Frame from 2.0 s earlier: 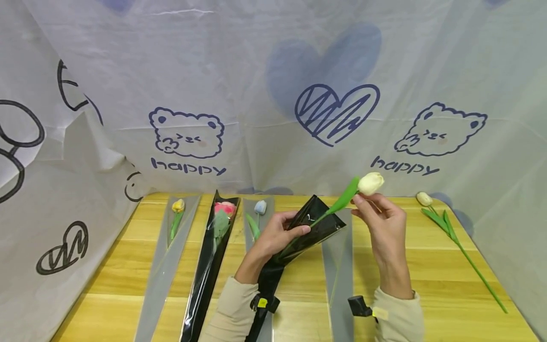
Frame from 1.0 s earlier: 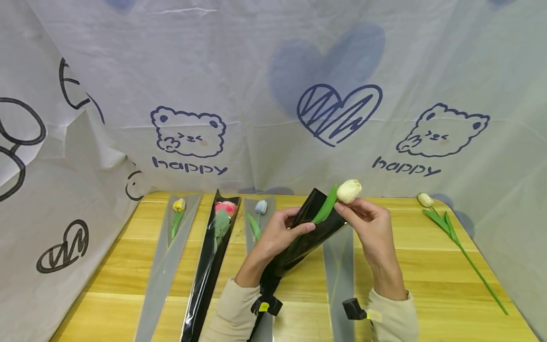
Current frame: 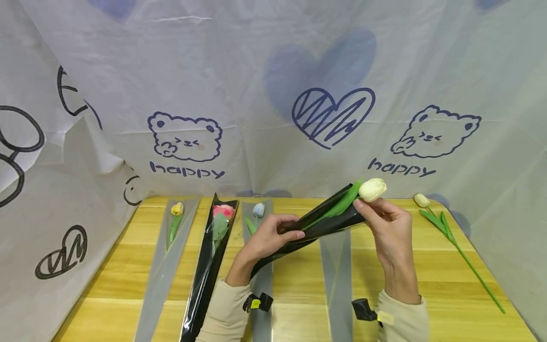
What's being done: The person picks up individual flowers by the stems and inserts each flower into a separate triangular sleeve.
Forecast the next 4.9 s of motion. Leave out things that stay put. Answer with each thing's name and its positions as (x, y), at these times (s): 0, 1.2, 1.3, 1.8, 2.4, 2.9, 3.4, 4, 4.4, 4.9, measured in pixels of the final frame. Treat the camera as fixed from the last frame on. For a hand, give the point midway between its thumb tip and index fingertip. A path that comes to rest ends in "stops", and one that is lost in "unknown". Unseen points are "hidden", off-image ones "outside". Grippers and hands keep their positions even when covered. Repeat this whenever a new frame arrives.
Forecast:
white tulip: (338, 208) (328, 210) (319, 204) (318, 203) (318, 197) (317, 201) (306, 220) (301, 231) (303, 221) (303, 221)
black triangular sleeve: (288, 245) (279, 248) (278, 244) (283, 249) (299, 242) (305, 245) (307, 263) (309, 273) (297, 266) (297, 266)
left hand: (302, 229) (297, 224) (295, 221) (301, 215) (299, 213) (303, 218) (296, 229) (289, 224) (323, 235) (326, 240)
right hand: (351, 200) (350, 205) (355, 202) (333, 205) (329, 200) (328, 201) (353, 204) (424, 216) (463, 243) (458, 259)

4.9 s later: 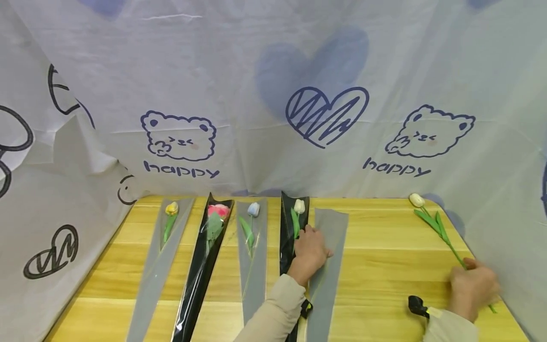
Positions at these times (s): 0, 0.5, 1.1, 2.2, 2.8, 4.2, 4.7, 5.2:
white tulip: (450, 244) (432, 244) (405, 231) (409, 172) (414, 166) (429, 164) (412, 162) (387, 166)
translucent gray triangular sleeve: (326, 271) (317, 268) (307, 260) (300, 259) stops
left hand: (321, 240) (322, 233) (306, 214) (300, 218) (304, 219) (309, 219) (311, 222) (313, 223)
right hand: (452, 259) (433, 263) (411, 250) (387, 199) (384, 193) (388, 188) (371, 189) (359, 194)

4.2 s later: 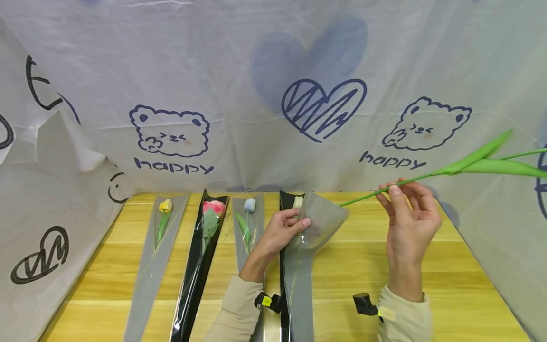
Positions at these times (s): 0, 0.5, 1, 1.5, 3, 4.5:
white tulip: (446, 171) (420, 164) (392, 166) (378, 168) (374, 179) (384, 206)
left hand: (307, 215) (309, 218) (310, 218) (310, 218) (307, 217) (313, 227)
right hand: (386, 184) (369, 185) (357, 190) (348, 192) (361, 189) (417, 189)

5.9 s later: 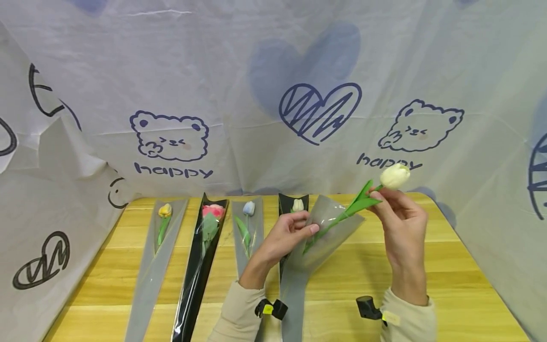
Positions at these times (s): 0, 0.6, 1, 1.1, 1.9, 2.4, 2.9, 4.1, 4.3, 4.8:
white tulip: (346, 214) (333, 226) (327, 230) (326, 231) (327, 234) (328, 233) (325, 242) (319, 229) (313, 225) (314, 226)
translucent gray triangular sleeve: (298, 264) (298, 263) (298, 265) (298, 266) (298, 263) (301, 267) (299, 269) (300, 261) (301, 260) (306, 256)
left hand: (315, 223) (314, 221) (314, 220) (315, 219) (320, 227) (324, 245) (325, 249) (318, 234) (316, 230) (297, 201)
right hand: (366, 192) (354, 196) (344, 200) (343, 202) (346, 207) (352, 204) (350, 217) (352, 192) (341, 201) (334, 208)

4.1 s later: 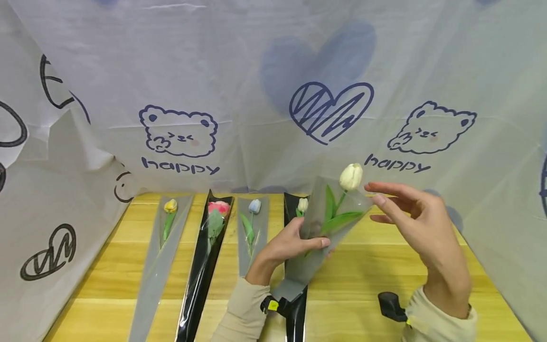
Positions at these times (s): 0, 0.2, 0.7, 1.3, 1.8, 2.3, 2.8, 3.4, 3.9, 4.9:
white tulip: (327, 229) (321, 225) (323, 227) (320, 221) (316, 226) (317, 226) (318, 226) (314, 227) (316, 222) (339, 250)
translucent gray triangular sleeve: (307, 261) (308, 260) (314, 256) (317, 254) (314, 256) (319, 257) (315, 253) (312, 237) (314, 239) (340, 271)
left hand: (325, 235) (324, 230) (306, 200) (298, 198) (289, 193) (294, 197) (296, 189) (289, 169) (309, 198) (336, 251)
right hand: (363, 193) (351, 202) (344, 209) (339, 206) (336, 206) (335, 207) (342, 199) (345, 181) (347, 177) (419, 199)

